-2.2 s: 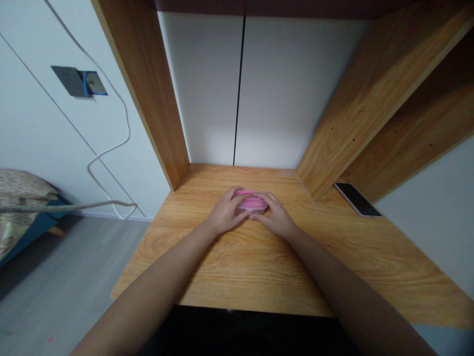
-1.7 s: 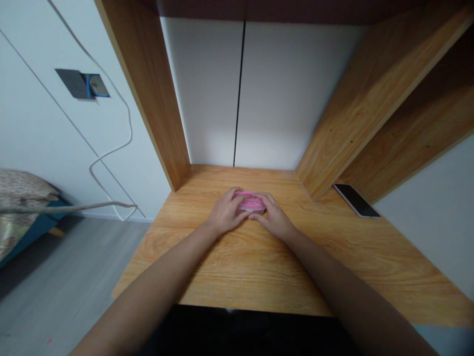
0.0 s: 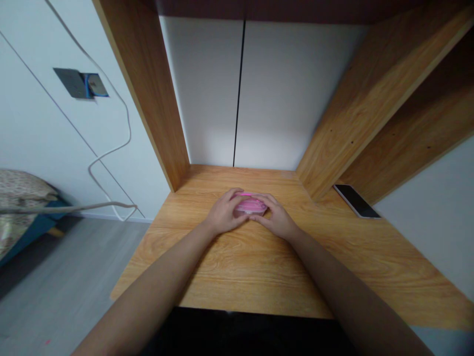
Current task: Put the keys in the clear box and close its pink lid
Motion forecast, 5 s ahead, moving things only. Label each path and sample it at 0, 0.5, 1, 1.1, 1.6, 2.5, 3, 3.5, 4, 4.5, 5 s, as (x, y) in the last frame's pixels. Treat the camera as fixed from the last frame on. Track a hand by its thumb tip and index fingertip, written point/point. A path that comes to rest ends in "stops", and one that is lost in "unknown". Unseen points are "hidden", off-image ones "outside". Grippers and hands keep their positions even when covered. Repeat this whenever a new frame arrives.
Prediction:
clear plastic box with hinged lid: (250, 206) (250, 206) (236, 192) (226, 189) (197, 182) (197, 186) stops
pink oval inner lid: (251, 203) (251, 203) (236, 189) (227, 185) (198, 179) stops
left hand: (250, 216)/(251, 196) (249, 216)/(251, 196) (237, 200)/(235, 186) (229, 195)/(225, 182) (204, 191)/(189, 175) (257, 238)/(266, 207) (255, 234)/(265, 207) stops
right hand: (252, 216)/(250, 196) (252, 216)/(250, 196) (254, 214)/(254, 191) (254, 214)/(254, 191) (255, 213)/(253, 193) (248, 229)/(243, 202) stops

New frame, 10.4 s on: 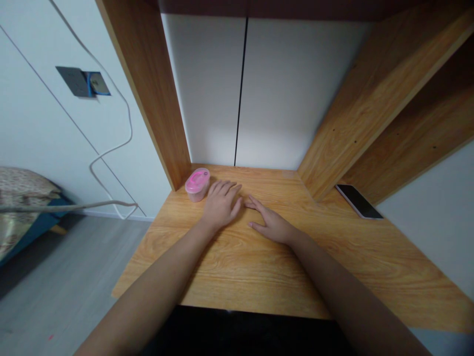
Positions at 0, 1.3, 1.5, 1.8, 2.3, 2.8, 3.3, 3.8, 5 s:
clear plastic box with hinged lid: (198, 185) (234, 190) (244, 195) (248, 199) (252, 202) stops
pink oval inner lid: (198, 181) (236, 187) (245, 191) (250, 195) (253, 199) stops
left hand: (241, 201)/(242, 188) (233, 200)/(238, 184) (242, 206)/(246, 188) (244, 209)/(250, 191) (246, 212)/(253, 195) stops
right hand: (251, 224)/(250, 196) (254, 220)/(246, 202) (258, 212)/(249, 203) (262, 206)/(256, 197) (256, 210)/(254, 194) stops

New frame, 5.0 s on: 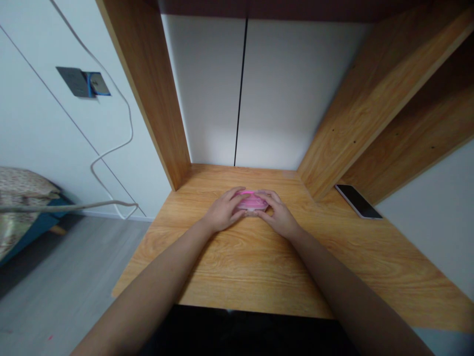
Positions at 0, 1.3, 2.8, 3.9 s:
left hand: (246, 212)/(251, 195) (245, 211)/(249, 196) (249, 216)/(249, 195) (256, 224)/(244, 190)

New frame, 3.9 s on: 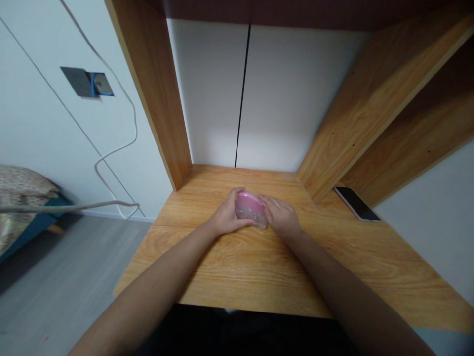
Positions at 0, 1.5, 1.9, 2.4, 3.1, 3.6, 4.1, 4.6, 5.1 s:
left hand: (257, 225)/(245, 191) (251, 218)/(242, 185) (250, 219)/(240, 184) (248, 211)/(242, 186) (247, 208)/(242, 186) (248, 213)/(241, 185) (249, 215)/(236, 181) (249, 217)/(234, 178) (249, 217)/(244, 192)
right hand: (264, 206)/(258, 197) (261, 207)/(260, 193) (265, 204)/(264, 195) (263, 208)/(260, 199) (264, 207)/(262, 198) (269, 200)/(271, 190) (270, 200)/(272, 187) (258, 209)/(262, 187) (254, 213)/(258, 190)

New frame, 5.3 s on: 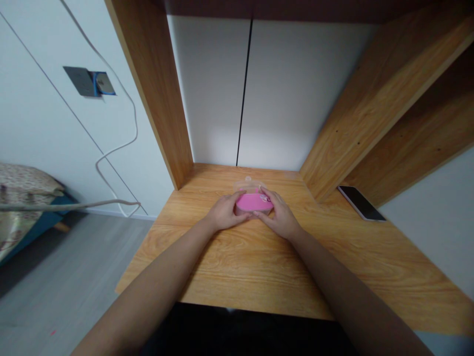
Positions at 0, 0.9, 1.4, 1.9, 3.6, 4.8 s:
pink oval inner lid: (254, 202) (256, 202) (256, 202) (262, 197) (278, 195) (286, 196)
small metal ring: (265, 199) (268, 199) (272, 199) (275, 198) hidden (280, 212)
right hand: (256, 213)/(260, 189) (257, 212)/(262, 189) (259, 210)/(260, 189) (262, 205)/(267, 186) (276, 196)/(282, 188) (287, 192)/(298, 182)

